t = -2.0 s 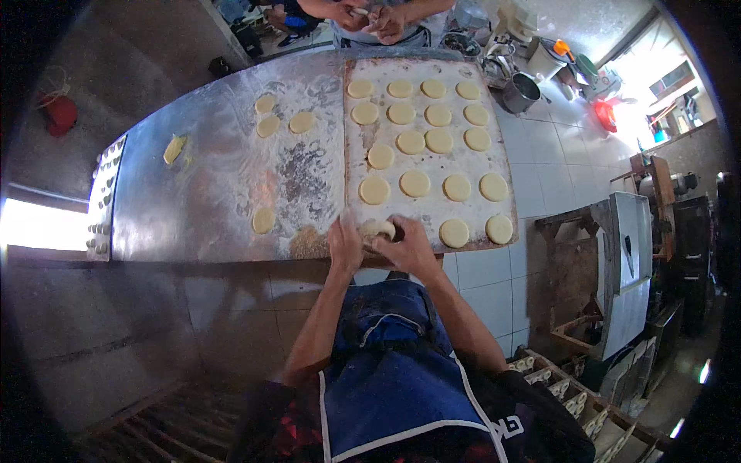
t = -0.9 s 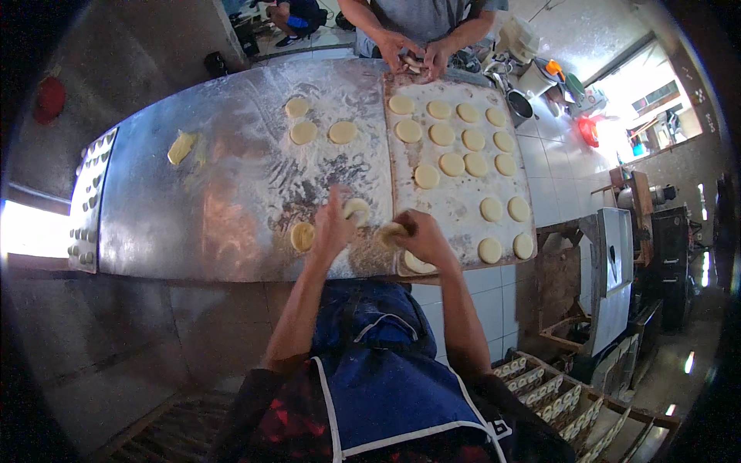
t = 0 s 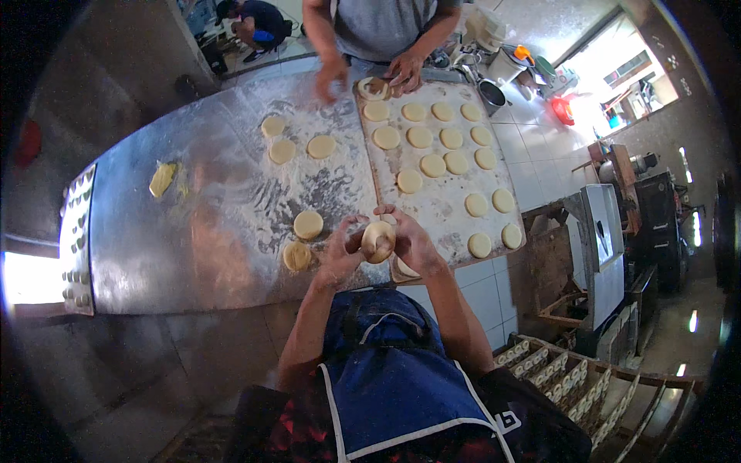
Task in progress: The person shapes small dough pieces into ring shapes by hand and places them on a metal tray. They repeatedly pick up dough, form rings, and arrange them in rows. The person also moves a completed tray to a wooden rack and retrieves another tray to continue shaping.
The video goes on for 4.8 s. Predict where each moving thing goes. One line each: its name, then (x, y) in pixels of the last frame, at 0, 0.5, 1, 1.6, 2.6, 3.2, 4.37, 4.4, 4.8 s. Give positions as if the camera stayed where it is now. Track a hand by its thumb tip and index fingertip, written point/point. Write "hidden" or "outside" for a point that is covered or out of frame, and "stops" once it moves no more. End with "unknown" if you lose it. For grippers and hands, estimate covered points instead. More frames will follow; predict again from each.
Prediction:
dough piece: (377, 240) (406, 220) (418, 232) (410, 212) (406, 218) stops
dough piece: (479, 245) (479, 245) (479, 245) (479, 245) (424, 247) (338, 246) (416, 239) (420, 240) (429, 242)
left hand: (373, 245)/(364, 220) (383, 204)/(395, 207) (388, 215)/(402, 225) (382, 207)/(375, 204) (271, 260)/(269, 256) (337, 248)/(337, 242) (402, 220)/(413, 224) (405, 221)/(415, 225) (416, 225)/(418, 231)
right hand: (396, 218)/(379, 213) (424, 198)/(414, 225) (426, 218)/(416, 232) (411, 222)/(416, 210) (421, 256)/(426, 245) (348, 250)/(355, 232) (429, 220)/(413, 240) (430, 221)/(416, 240) (438, 230)/(430, 251)

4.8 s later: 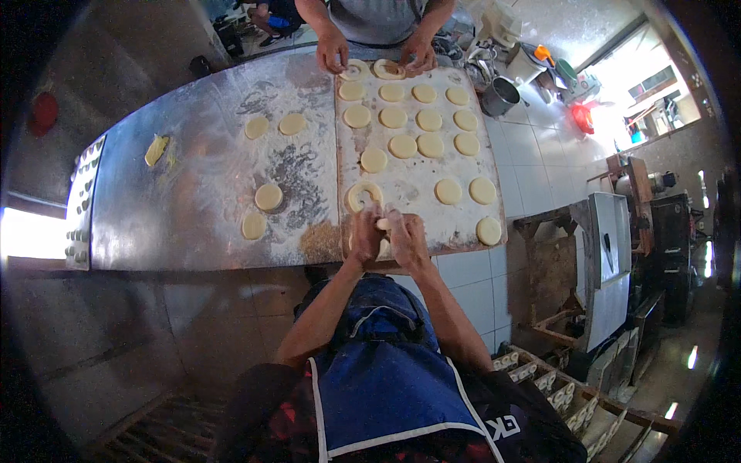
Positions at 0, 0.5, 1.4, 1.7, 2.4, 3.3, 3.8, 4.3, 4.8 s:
dough piece: (383, 223) (404, 243) (412, 237) stops
dough piece: (448, 191) (448, 191) (446, 192) (333, 222) (300, 232) (362, 209) (387, 216) (411, 209) (409, 195)
left hand: (374, 205)/(378, 213) (397, 219)/(390, 212) (306, 221)/(303, 211) (224, 245)/(223, 240) (301, 234)/(307, 232) (338, 189)/(354, 202) (367, 196)/(381, 207) (401, 197)/(389, 184) (404, 191)/(401, 177)
right hand: (392, 210)/(385, 233) (421, 233)/(413, 243) (446, 194)/(454, 186) (336, 228)/(340, 211) (306, 239)/(317, 217) (385, 185)/(370, 202) (402, 196)/(399, 222) (420, 205)/(415, 208) (477, 234)/(491, 220)

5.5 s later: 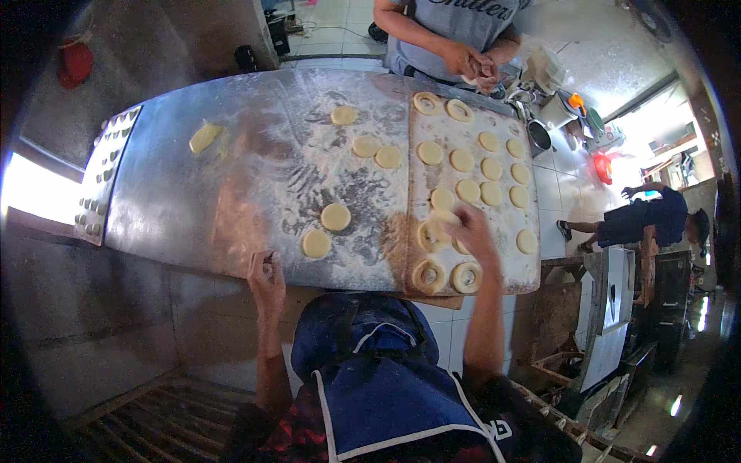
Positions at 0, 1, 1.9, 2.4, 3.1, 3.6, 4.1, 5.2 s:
dough piece: (446, 216) (366, 213) (437, 235) (477, 253) (497, 275) (502, 277) stops
dough piece: (527, 241) (527, 241) (527, 241) (527, 241) (527, 241) (527, 241) (522, 239) (364, 235)
left hand: (276, 257)/(275, 252) (360, 210)/(357, 197) (417, 209)/(424, 218) (462, 235)/(462, 236) (491, 260)/(492, 247) (496, 266)/(494, 256) (434, 250)/(436, 240) (359, 242)/(361, 237)
right hand: (445, 228)/(454, 222) (369, 227)/(382, 202) (450, 214)/(428, 237) (487, 234)/(467, 253) (502, 264)/(489, 276) (512, 284)/(524, 274) (511, 242)/(523, 242) (372, 246)/(384, 231)

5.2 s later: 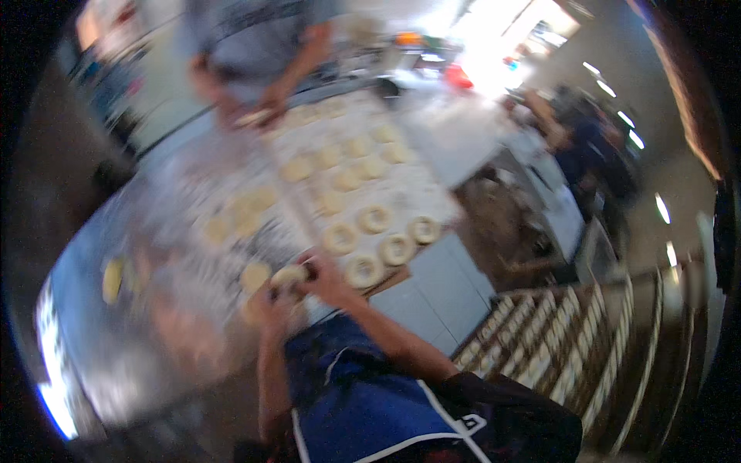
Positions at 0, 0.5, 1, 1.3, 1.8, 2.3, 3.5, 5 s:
dough piece: (288, 275) (317, 256) (350, 212) hidden hidden hidden (451, 208) (446, 211)
dough piece: (251, 309) (251, 309) (251, 309) (251, 309) (251, 309) (251, 309) (251, 309) (288, 291)
left hand: (288, 283)/(288, 278) (320, 268)/(303, 238) (348, 229)/(335, 218) (354, 229)/(341, 219) (362, 225)/(348, 213) (363, 227)/(351, 215) (431, 194)/(426, 203) (280, 293)/(273, 285)
right hand: (301, 279)/(301, 260) (314, 239)/(308, 225) (355, 212)/(355, 205) (389, 204)/(386, 205) (403, 203)/(400, 195) (400, 212)/(395, 205) (452, 213)/(455, 195) (313, 281)/(304, 266)

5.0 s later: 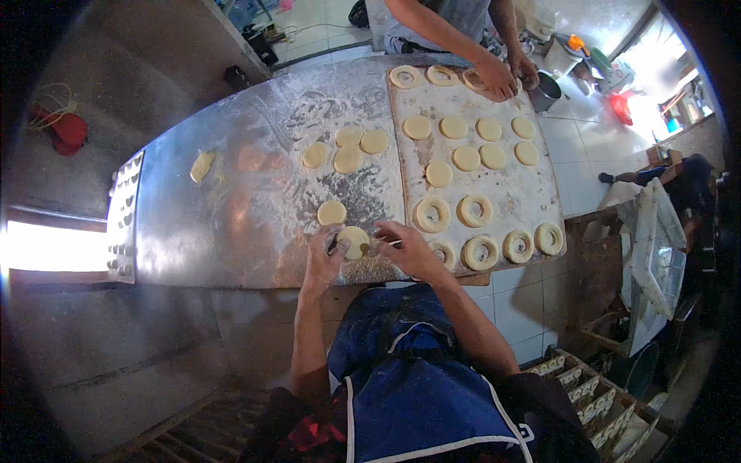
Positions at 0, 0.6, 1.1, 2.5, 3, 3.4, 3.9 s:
dough piece: (352, 242) (326, 234) (345, 228) (505, 213) (528, 207) (513, 208) (512, 210)
left hand: (344, 240)/(343, 230) (341, 236)/(334, 215) (343, 220)/(349, 214) (475, 191)/(485, 203) (504, 188)/(501, 186) (507, 198)/(501, 186) (327, 215)/(314, 202)
right hand: (379, 244)/(379, 226) (352, 240)/(356, 215) (379, 208)/(375, 204) (518, 199)/(513, 190) (533, 204)/(543, 187) (526, 214)/(535, 196) (527, 240)/(532, 222)

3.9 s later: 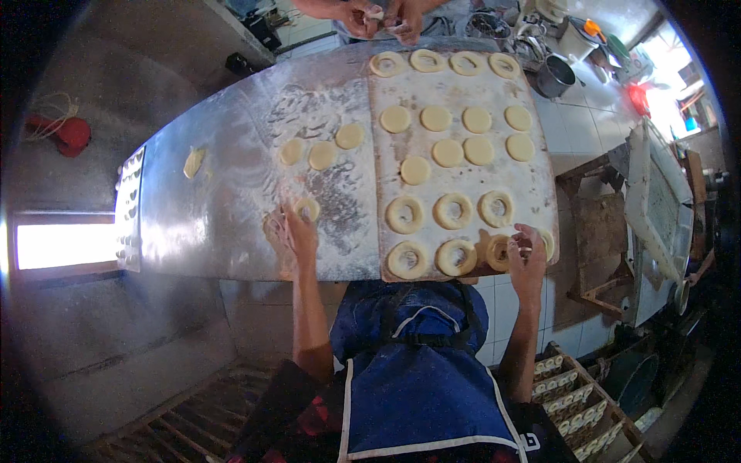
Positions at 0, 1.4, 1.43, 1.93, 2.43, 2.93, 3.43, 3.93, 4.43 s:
dough piece: (306, 210) (334, 226) (340, 227) (412, 207) (477, 206) (525, 211) (540, 200) (533, 200) (533, 200)
dough disc: (478, 150) (478, 150) (478, 150) (478, 150) (478, 150) (478, 150) (478, 150) (478, 150) (487, 133)
dough disc: (520, 147) (520, 147) (520, 147) (520, 147) (520, 147) (520, 147) (520, 147) (516, 145) (515, 164)
left hand: (305, 211)/(292, 199) (330, 211)/(329, 200) (335, 209)/(335, 203) (398, 182)/(412, 192) (457, 178)/(467, 193) (513, 186)/(511, 198) (526, 179)/(515, 169) (472, 146)/(463, 139) (489, 155)/(483, 133)
right hand: (512, 245)/(519, 225) (359, 193)/(353, 183) (356, 194)/(353, 184) (438, 182)/(427, 174) (495, 184)/(491, 170) (544, 198)/(540, 185) (544, 209)/(557, 193) (519, 152)/(523, 142) (506, 166)/(514, 160)

